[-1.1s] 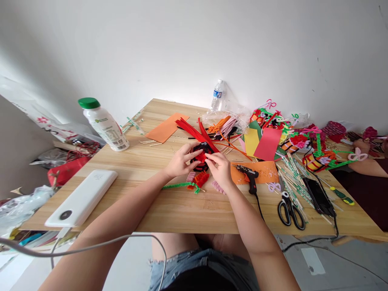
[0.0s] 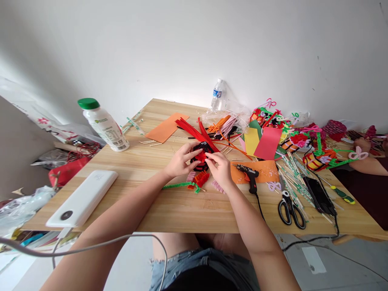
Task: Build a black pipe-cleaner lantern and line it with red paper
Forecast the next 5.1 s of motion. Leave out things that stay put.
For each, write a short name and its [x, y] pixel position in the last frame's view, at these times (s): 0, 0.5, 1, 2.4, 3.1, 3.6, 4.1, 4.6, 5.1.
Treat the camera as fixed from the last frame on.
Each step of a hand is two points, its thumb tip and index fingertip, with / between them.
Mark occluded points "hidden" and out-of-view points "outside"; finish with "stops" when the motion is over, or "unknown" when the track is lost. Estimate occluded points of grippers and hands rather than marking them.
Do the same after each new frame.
right hand: [207, 158]/[203, 154] [208, 158]/[204, 154] [208, 158]/[204, 154] [208, 158]/[203, 153] [215, 157]/[210, 152] [217, 161]/[220, 166] [216, 161]/[218, 167] [208, 161]/[208, 161] [208, 160]/[204, 160]

